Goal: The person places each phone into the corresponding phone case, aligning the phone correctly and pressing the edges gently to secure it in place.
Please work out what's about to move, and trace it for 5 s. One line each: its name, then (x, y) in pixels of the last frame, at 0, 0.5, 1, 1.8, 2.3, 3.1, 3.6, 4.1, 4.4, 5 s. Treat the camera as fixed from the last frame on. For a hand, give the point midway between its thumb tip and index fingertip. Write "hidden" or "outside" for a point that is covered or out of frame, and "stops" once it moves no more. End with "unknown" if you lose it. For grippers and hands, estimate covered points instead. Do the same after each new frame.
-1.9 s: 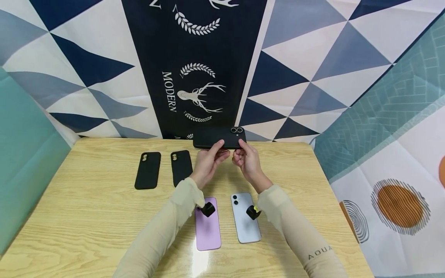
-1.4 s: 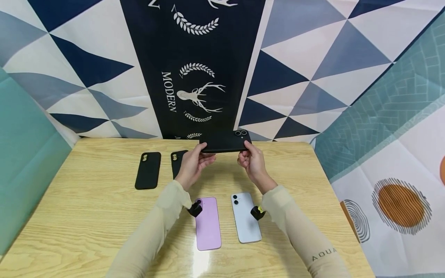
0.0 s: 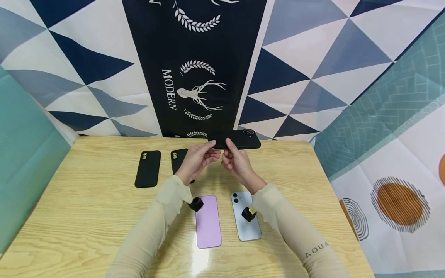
phone in black case: (234, 140) (233, 141) (235, 141) (232, 140) (232, 148) (232, 152) (242, 155) (248, 157) (251, 157) (256, 158)
left hand: (224, 145) (226, 149) (226, 154) (232, 158) (226, 155) (232, 165) (213, 163) (183, 160) (170, 161) (156, 163)
right hand: (234, 148) (231, 152) (232, 153) (246, 144) (246, 146) (247, 148) (258, 150) (261, 152) (262, 154) (268, 155)

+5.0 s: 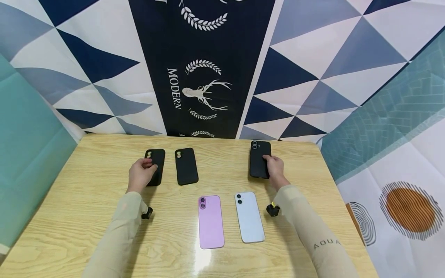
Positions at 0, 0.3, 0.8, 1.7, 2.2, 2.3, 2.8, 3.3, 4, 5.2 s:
phone in black case: (261, 159) (266, 159) (270, 161) stops
left hand: (160, 163) (158, 163) (156, 165) (156, 168) (154, 168) stops
right hand: (273, 156) (277, 156) (283, 157) (282, 158) (281, 158) (281, 158) (282, 158) (283, 158) (282, 160) (283, 168)

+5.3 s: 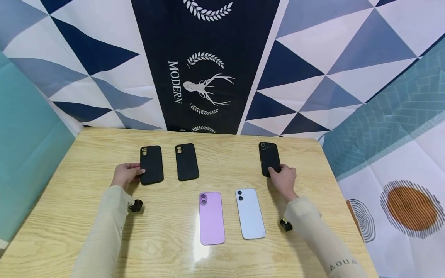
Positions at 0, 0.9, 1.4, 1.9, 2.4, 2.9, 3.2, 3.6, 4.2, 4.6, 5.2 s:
black phone case: (152, 165) (151, 164) (152, 161) (153, 162) (153, 161) (153, 161) (154, 161) (154, 160) (159, 158) (167, 155) (178, 157)
pale blue phone: (250, 214) (250, 214) (250, 214) (250, 213) (249, 213) (249, 213) (248, 214) (248, 214) (248, 212) (249, 206) (249, 195)
left hand: (150, 167) (149, 168) (150, 166) (151, 166) (150, 166) (150, 165) (151, 165) (152, 165) (155, 161) (163, 158) (175, 160)
right hand: (284, 166) (259, 187) (255, 195) (255, 198) (255, 197) (255, 195) (257, 195) (255, 197) (257, 193) (257, 187) (257, 177)

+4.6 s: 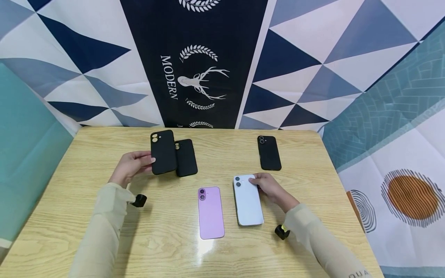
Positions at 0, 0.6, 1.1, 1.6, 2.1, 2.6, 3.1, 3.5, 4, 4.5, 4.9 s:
black phone case: (163, 152) (175, 153) (182, 155) (187, 155) (195, 156) (205, 158) (214, 160) (219, 163) (222, 166) (226, 166) (226, 167)
pale blue phone: (248, 200) (247, 190) (246, 185) (244, 180) (241, 176) (239, 175) (238, 172) (238, 170) (239, 170) stops
left hand: (160, 155) (172, 156) (178, 157) (183, 158) (190, 159) (201, 160) (210, 163) (216, 166) (219, 168) (222, 166) (223, 165)
right hand: (256, 181) (256, 171) (254, 166) (252, 161) (249, 158) (248, 156) (246, 154) (246, 152) (245, 149) stops

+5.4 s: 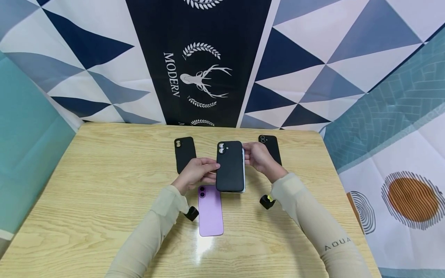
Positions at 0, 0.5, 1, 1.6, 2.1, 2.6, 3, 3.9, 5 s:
black phone case: (230, 166) (230, 165) (229, 166) (231, 167) (231, 172) (231, 174) (231, 174) (221, 153) (207, 140)
pale blue phone: (244, 169) (231, 166) (229, 166) (231, 167) (231, 172) (231, 174) (231, 174) (221, 153) (207, 140)
left hand: (226, 166) (227, 166) (227, 166) (229, 168) (225, 157) (222, 157) (221, 157) (206, 146) (194, 141)
right hand: (247, 146) (247, 144) (242, 146) (241, 147) (236, 149) (230, 151) (228, 150) (240, 144) (231, 155)

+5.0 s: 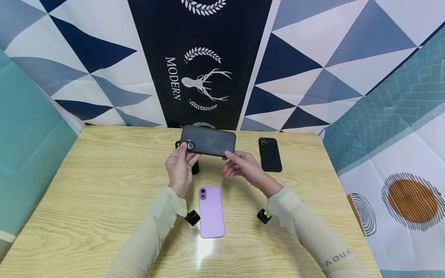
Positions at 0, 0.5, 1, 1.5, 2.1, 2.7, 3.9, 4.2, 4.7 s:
black phone case: (208, 141) (207, 140) (207, 140) (207, 142) (209, 140) (205, 142) (216, 154) (220, 160) (222, 164)
pale blue phone: (208, 141) (207, 140) (207, 140) (207, 142) (209, 140) (205, 142) (216, 154) (220, 160) (222, 164)
left hand: (195, 142) (194, 141) (194, 142) (193, 143) (203, 144) (209, 147) (214, 156) (218, 159) (220, 161)
right hand: (232, 157) (231, 154) (232, 153) (229, 155) (231, 152) (227, 155) (232, 140) (228, 141) (228, 144)

